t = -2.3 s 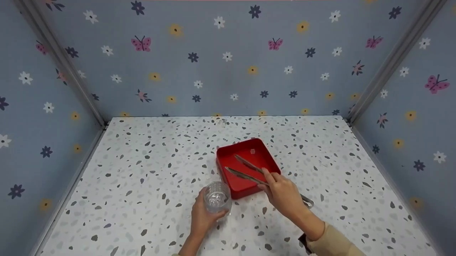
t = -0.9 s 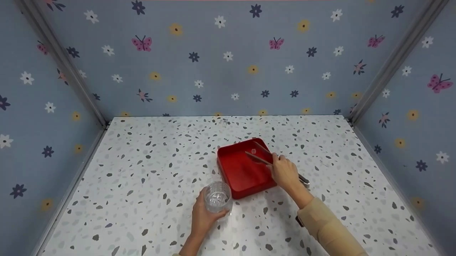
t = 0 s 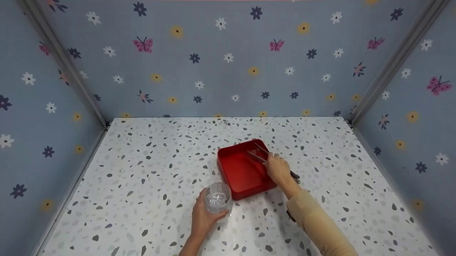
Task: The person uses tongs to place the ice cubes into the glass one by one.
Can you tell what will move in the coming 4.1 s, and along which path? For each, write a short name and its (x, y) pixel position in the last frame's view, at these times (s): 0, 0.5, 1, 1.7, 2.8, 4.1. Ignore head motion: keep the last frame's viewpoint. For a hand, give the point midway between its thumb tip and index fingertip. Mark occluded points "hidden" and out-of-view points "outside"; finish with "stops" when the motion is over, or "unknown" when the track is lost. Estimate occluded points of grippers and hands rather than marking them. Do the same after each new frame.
small clear ice cube: (254, 152) (254, 152) (254, 153) (254, 152) (252, 151) (243, 152)

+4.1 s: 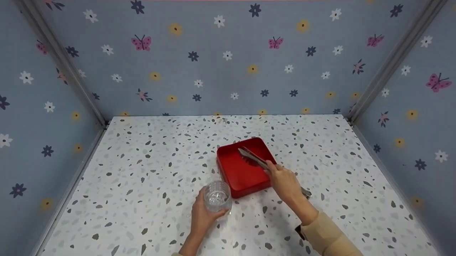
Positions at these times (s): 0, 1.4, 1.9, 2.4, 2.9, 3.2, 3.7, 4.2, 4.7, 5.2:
metal tongs: (268, 168) (252, 193) (251, 195) (258, 191) (273, 183) (284, 176) (297, 169) (300, 170) (298, 172) (296, 173)
small clear ice cube: (242, 150) (218, 177) hidden hidden hidden hidden hidden hidden hidden hidden
right hand: (261, 163) (244, 190) (244, 191) (251, 186) (265, 178) (276, 170) (290, 164) (295, 166) (293, 168) (293, 170)

